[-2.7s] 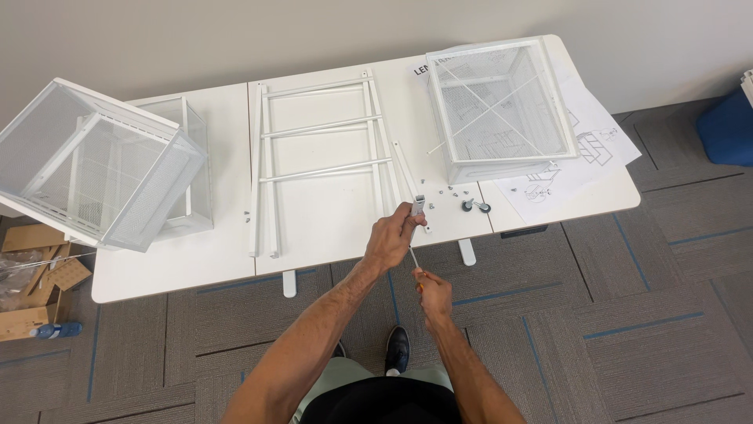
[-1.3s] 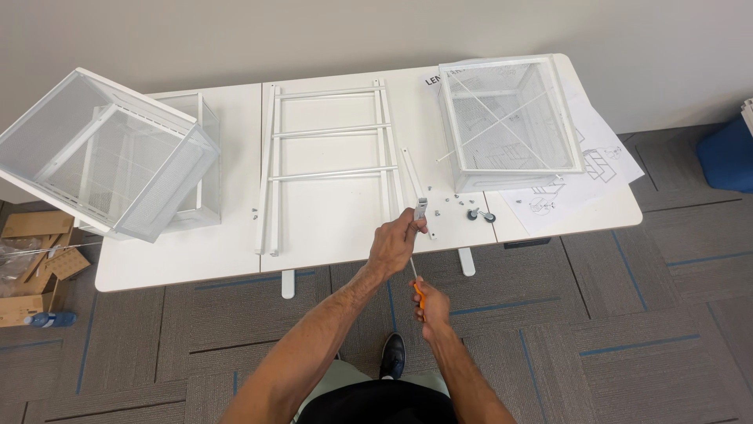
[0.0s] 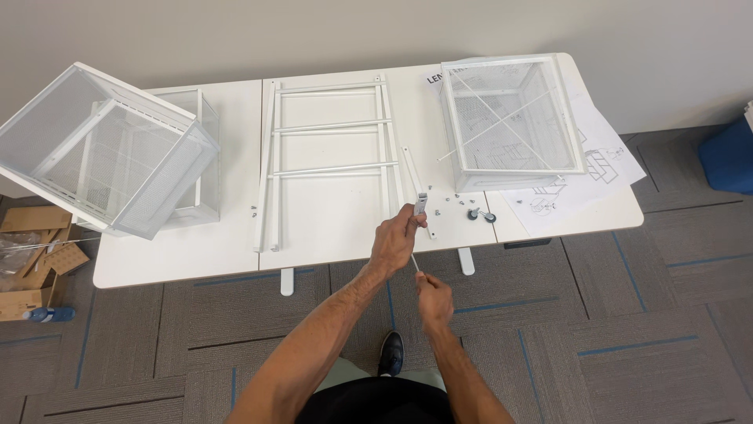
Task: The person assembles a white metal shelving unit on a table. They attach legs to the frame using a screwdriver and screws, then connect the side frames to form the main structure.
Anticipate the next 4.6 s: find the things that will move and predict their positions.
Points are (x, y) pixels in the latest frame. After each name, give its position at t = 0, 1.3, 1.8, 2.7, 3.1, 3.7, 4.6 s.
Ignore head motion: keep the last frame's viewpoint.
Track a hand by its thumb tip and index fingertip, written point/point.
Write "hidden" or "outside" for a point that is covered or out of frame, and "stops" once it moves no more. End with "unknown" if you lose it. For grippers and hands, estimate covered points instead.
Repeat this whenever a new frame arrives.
orange-handled screwdriver: (419, 273) (421, 271) (420, 280) (469, 308) (508, 286) (525, 271) (451, 306)
short white metal bar: (420, 206) (424, 203) (423, 204) (418, 224) stops
left hand: (419, 214)/(422, 220) (422, 212)/(426, 219) (422, 212)/(425, 219) (402, 260)/(397, 251) (439, 243)/(441, 222) (424, 230)/(432, 215) (414, 273)/(418, 272)
right hand: (419, 272)/(417, 276) (423, 271)/(415, 282) (422, 270)/(410, 278) (471, 305)/(458, 302) (512, 284)/(499, 281) (529, 274)/(514, 271) (453, 310)/(442, 307)

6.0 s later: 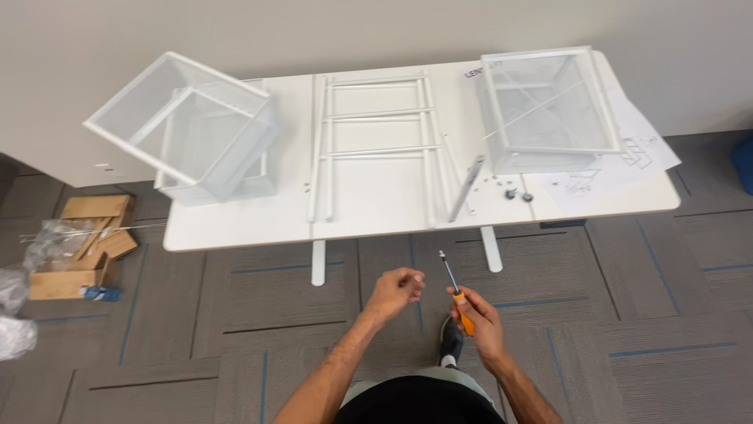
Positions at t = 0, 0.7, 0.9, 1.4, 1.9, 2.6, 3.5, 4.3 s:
orange-handled screwdriver: (459, 296) (558, 254) (557, 254) (540, 277) (401, 315) (393, 290) (377, 281) (383, 280)
short white metal bar: (458, 173) (458, 173) (456, 171) (499, 253) (303, 261) (301, 179) (320, 209) (319, 208)
small metal screw: (441, 253) (540, 219) (538, 218) (529, 234) (379, 277) (373, 259) (359, 249) (365, 249)
left hand: (420, 276)/(424, 276) (459, 223)/(459, 200) (468, 217)/(445, 192) (491, 293)/(485, 280) (330, 294)/(321, 278) (324, 210)/(323, 208) (332, 225)/(329, 218) (334, 221)/(335, 210)
right hand: (458, 299)/(445, 292) (563, 255)/(546, 252) (561, 256)/(544, 253) (540, 280)/(526, 273) (403, 319)/(392, 316) (395, 292)/(384, 293) (377, 284)/(368, 283) (384, 282)/(375, 282)

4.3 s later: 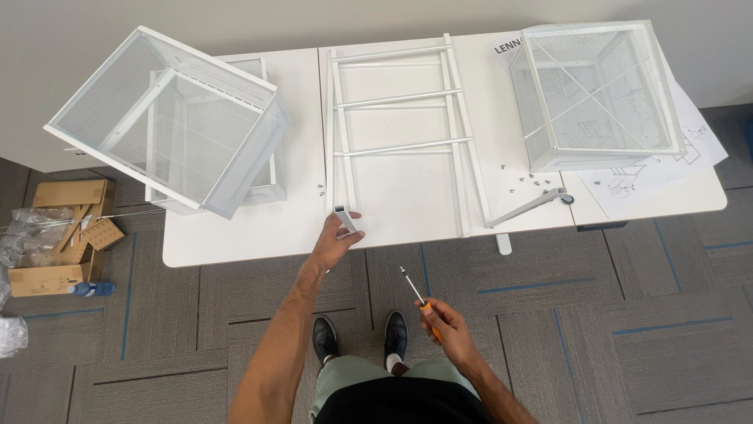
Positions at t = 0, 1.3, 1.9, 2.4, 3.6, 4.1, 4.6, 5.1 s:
orange-handled screwdriver: (424, 305) (398, 298) (391, 287) (390, 286) (386, 284) (384, 288) (386, 286) (390, 284)
short white metal bar: (346, 221) (370, 224) (372, 223) (372, 223) (371, 225) (376, 226) (381, 223) (383, 226)
white ladder-like side frame: (402, 128) (423, 140) stops
small metal screw: (401, 269) (381, 264) (379, 253) (380, 254) (378, 250) hidden hidden hidden
left hand: (362, 234)/(361, 220) (388, 244)/(385, 235) (389, 243)/(385, 235) (390, 244)/(385, 235) (364, 224)/(363, 218) (377, 230)/(374, 229) stops
right hand: (426, 308)/(413, 305) (398, 301)/(393, 301) (389, 289)/(384, 290) (390, 289)/(383, 289) (380, 287)/(380, 284) (389, 284)/(379, 284) (390, 284)/(380, 286) (391, 287)/(385, 290)

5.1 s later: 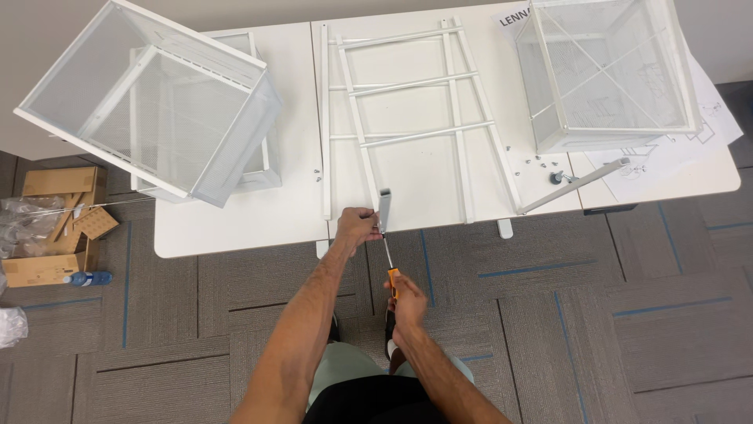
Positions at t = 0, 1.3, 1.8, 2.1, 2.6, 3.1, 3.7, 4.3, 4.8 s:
orange-handled screwdriver: (393, 271) (391, 271) (393, 269) (386, 271) (387, 268) (385, 272) (378, 264) (381, 273) (383, 273)
short white metal bar: (384, 211) (379, 203) (383, 209) (375, 197) (379, 197) (371, 197) (358, 194) (371, 198) (374, 189)
right hand: (394, 274)/(387, 277) (399, 269)/(382, 275) (386, 269)/(394, 269) (396, 267)/(378, 270) (379, 266)/(384, 267) (385, 266)/(381, 266) (382, 264)/(376, 271) (377, 271)/(376, 273) (386, 262)/(375, 267)

